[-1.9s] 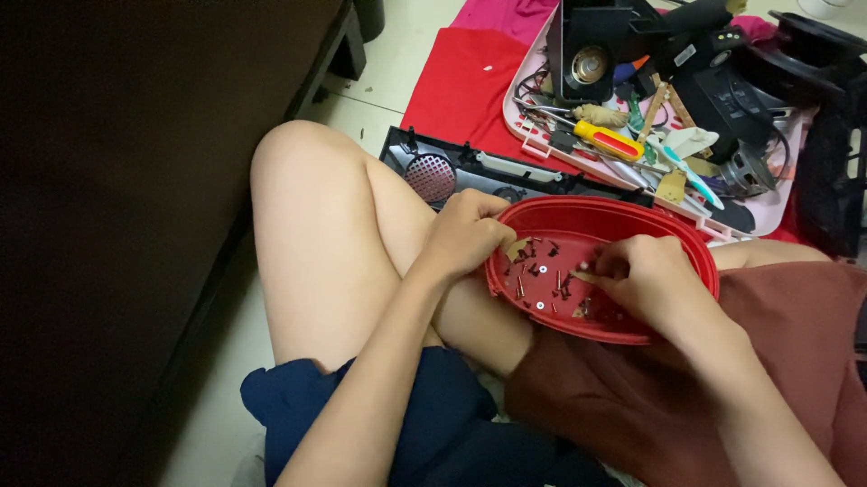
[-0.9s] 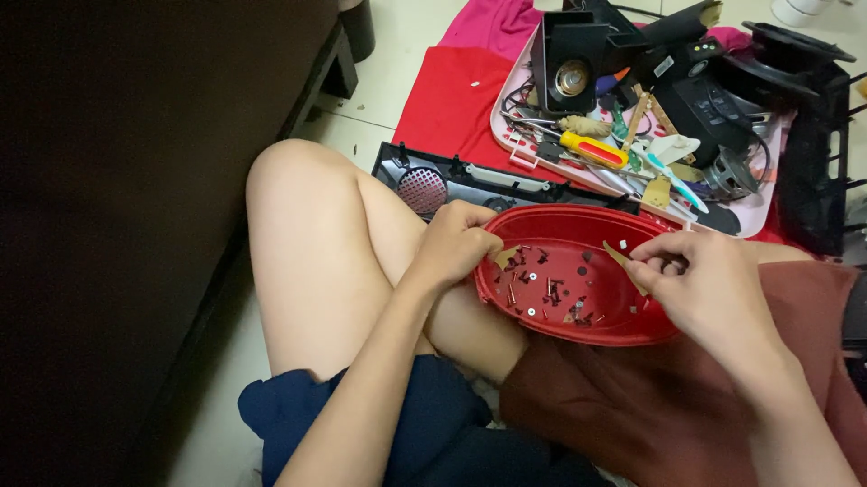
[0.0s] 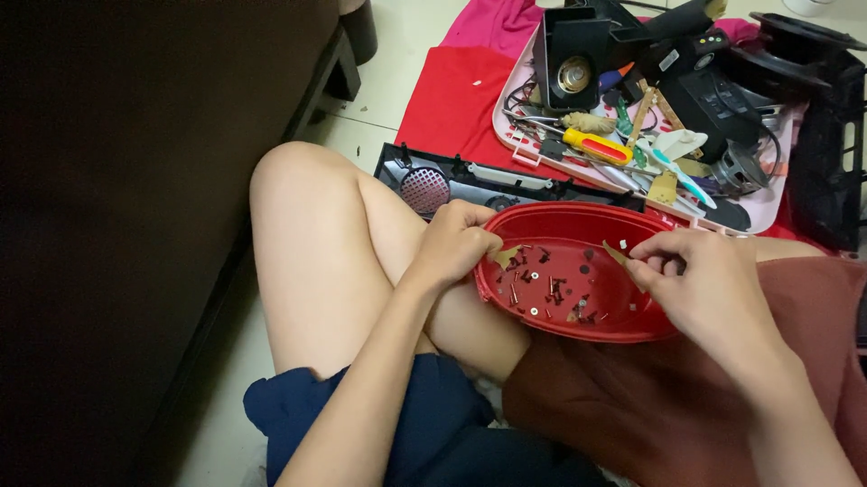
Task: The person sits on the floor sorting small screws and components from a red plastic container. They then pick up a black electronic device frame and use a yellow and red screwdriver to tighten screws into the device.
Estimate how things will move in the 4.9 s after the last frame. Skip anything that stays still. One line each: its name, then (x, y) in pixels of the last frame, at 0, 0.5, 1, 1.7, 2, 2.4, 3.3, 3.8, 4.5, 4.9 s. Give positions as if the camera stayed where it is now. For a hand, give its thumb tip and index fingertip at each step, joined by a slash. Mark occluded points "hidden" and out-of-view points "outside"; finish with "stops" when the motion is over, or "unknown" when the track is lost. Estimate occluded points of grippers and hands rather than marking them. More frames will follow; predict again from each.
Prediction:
tan triangular paper scrap: (622, 262) (620, 262) (599, 268) (574, 271) (576, 272) (581, 251) stops
left hand: (486, 248)/(500, 250) (487, 251)/(500, 251) (485, 252)/(498, 253) (487, 249)/(500, 249) (488, 250)/(502, 249) (488, 248)/(503, 248) (498, 260)/(497, 256) stops
right hand: (638, 270)/(637, 264) (636, 271)/(632, 266) (634, 277)/(626, 256) (599, 292)/(577, 272) (612, 295)/(589, 281) (594, 287)/(574, 261) (554, 269)/(555, 260) (556, 276)/(562, 271) (558, 278)/(532, 258) (584, 275)/(564, 256)

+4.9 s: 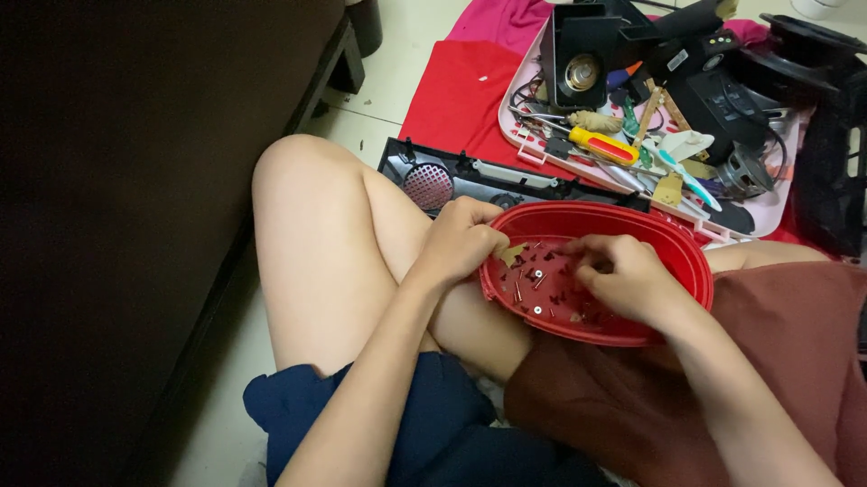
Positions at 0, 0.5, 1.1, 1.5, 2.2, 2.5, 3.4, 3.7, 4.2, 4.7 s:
red plastic container: (596, 273) (597, 274) (596, 272) (595, 272) (595, 272) (594, 272) (593, 275) (591, 274) (591, 268) (579, 267)
left hand: (503, 257)/(502, 253) (502, 258)/(504, 255) (501, 259)/(503, 254) (491, 246)/(506, 246) stops
right hand: (588, 274)/(568, 255) (565, 286)/(533, 262) (572, 282)/(548, 266) (597, 245)/(575, 249) (623, 224)/(648, 243) (627, 222)/(652, 243) (648, 222)/(665, 238) (660, 218)/(676, 232) (673, 218)/(636, 206) (695, 196)/(662, 177)

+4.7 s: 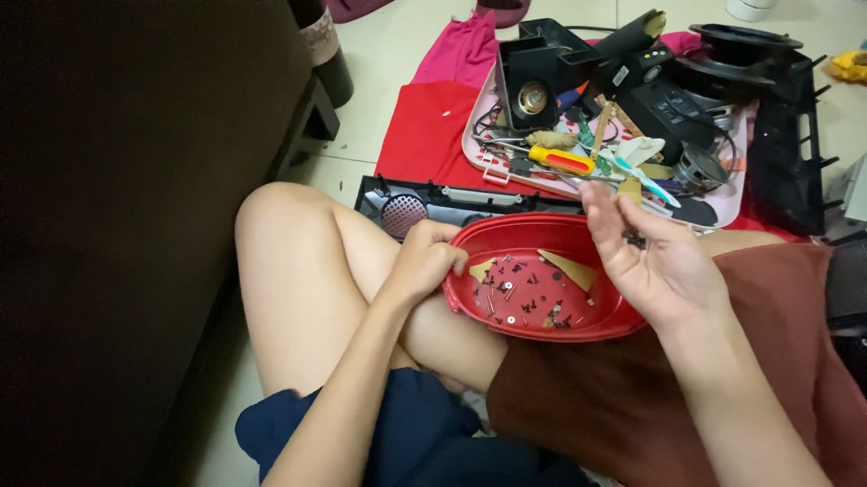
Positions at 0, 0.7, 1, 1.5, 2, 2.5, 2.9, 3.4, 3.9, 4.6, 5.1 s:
red plastic container: (547, 276) (530, 275) (512, 250) (548, 143) (623, 105) (639, 107) (641, 120) stops
bunch of small black screws: (634, 239) (674, 284) (670, 278) (673, 279) (670, 281) hidden hidden hidden hidden (464, 289) (501, 299)
brown cloth: (657, 375) (657, 375) (657, 375) (657, 375) (657, 375) (657, 375) (657, 375) (657, 375) (657, 375) (657, 375) (724, 362)
left hand: (454, 266)/(466, 267) (458, 260)/(460, 269) (445, 246)/(448, 248) (503, 171)/(490, 186) (599, 133)/(587, 148) (622, 131)/(610, 159) (644, 176)/(665, 202) (537, 264)/(573, 269) (510, 256)/(549, 259) (452, 243)/(501, 233) (479, 256)/(535, 246)
right hand: (632, 200)/(601, 186) (657, 266)/(660, 233) (665, 256)/(659, 235) (665, 257)/(655, 237) (659, 262)/(650, 241) (642, 267)/(634, 246) (633, 269)/(623, 256) (554, 300)/(549, 292) (545, 307)/(534, 296) (504, 344)/(494, 313) (570, 292)/(557, 285)

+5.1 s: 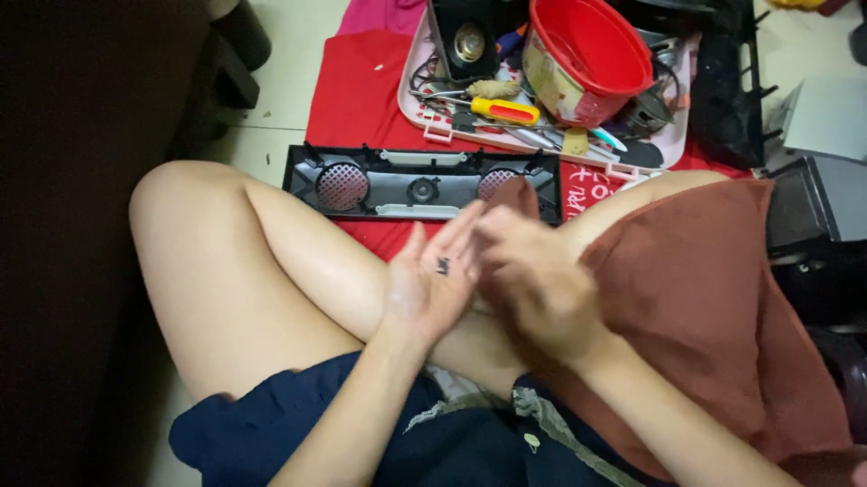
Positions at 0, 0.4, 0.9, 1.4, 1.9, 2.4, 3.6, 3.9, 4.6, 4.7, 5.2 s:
bunch of small black screws: (443, 266) hidden hidden hidden hidden hidden (477, 259) (475, 258) (474, 254) (470, 252) (413, 230)
brown cloth: (664, 311) (662, 317) (662, 317) (662, 317) (662, 317) (657, 319) (669, 313) (666, 313) (668, 303) (668, 301) (639, 323)
left hand: (416, 223)/(475, 207) (438, 238)/(482, 244) (432, 243)/(468, 242) (432, 240)/(480, 244) (444, 243)/(469, 249) (438, 229)/(487, 224) (453, 221)/(498, 216) (452, 215)/(500, 212) (449, 214)/(497, 211) (448, 209)/(497, 205) (385, 192)/(416, 185)
right hand: (494, 256)/(482, 249) (454, 285)/(440, 248) (444, 299)/(420, 259) (455, 275)/(437, 246) (453, 285)/(426, 241) (452, 276)/(485, 269) (517, 258)/(502, 246) (536, 242)/(521, 223) (546, 213)/(541, 216) (556, 212)/(554, 215) (525, 341)/(451, 316)

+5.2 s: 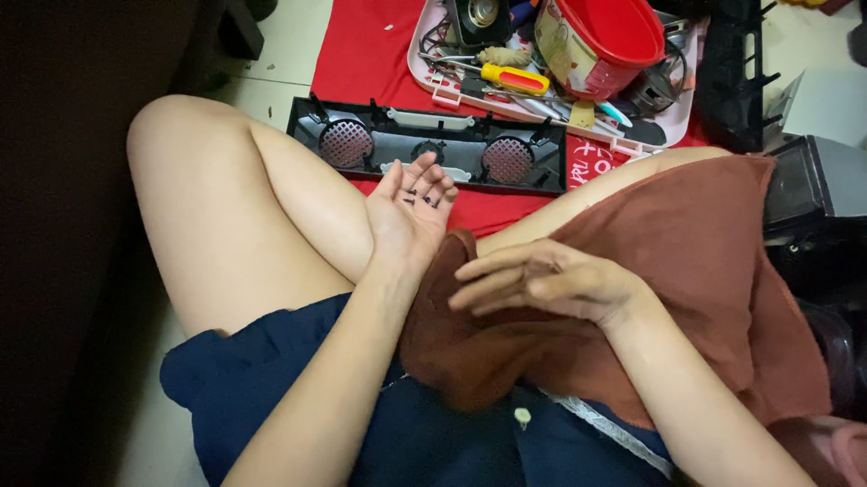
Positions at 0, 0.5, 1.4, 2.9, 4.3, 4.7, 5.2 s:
bunch of small black screws: (421, 200) (466, 226) (469, 225) hidden hidden hidden hidden
single small black screw: hidden hidden (480, 226) (509, 203) (457, 179) stops
left hand: (395, 160)/(427, 155) (457, 181)/(508, 187) (468, 183)/(511, 185) (513, 200)/(508, 205) (462, 193)/(476, 205) stops
right hand: (542, 294)/(464, 276) (523, 197)/(516, 195) (491, 237)/(482, 224) (512, 207)/(511, 198) (461, 172)/(461, 171) (465, 176)/(463, 172) (465, 181)/(462, 175)

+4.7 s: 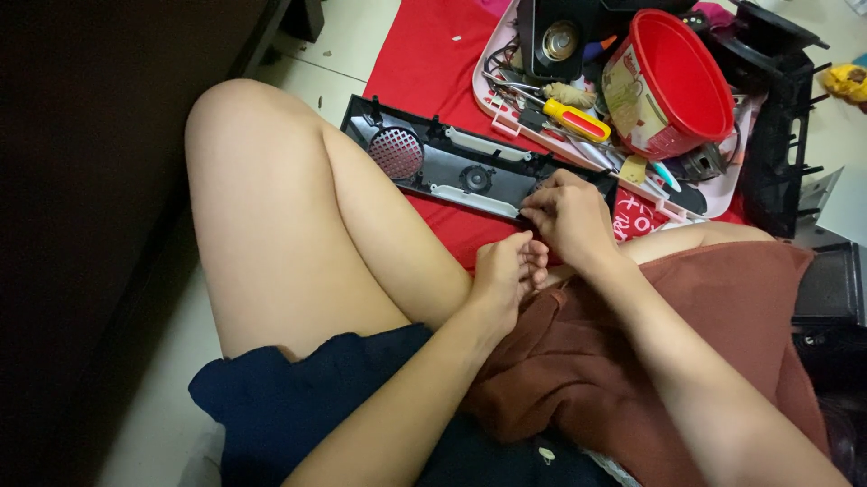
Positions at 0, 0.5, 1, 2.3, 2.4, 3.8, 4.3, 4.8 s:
left hand: (526, 231)/(541, 248) (527, 232)/(540, 249) (528, 231)/(542, 249) (528, 234)/(542, 249) (528, 234)/(541, 249) (501, 222)/(533, 242) (510, 227)/(533, 243) (530, 235)/(540, 259)
right hand: (528, 213)/(527, 208) (527, 218)/(525, 211) (525, 218)/(525, 207) (532, 210)/(522, 207) (530, 212)/(523, 209) (534, 271)/(534, 260) (526, 286)/(528, 275) (528, 283)/(534, 273)

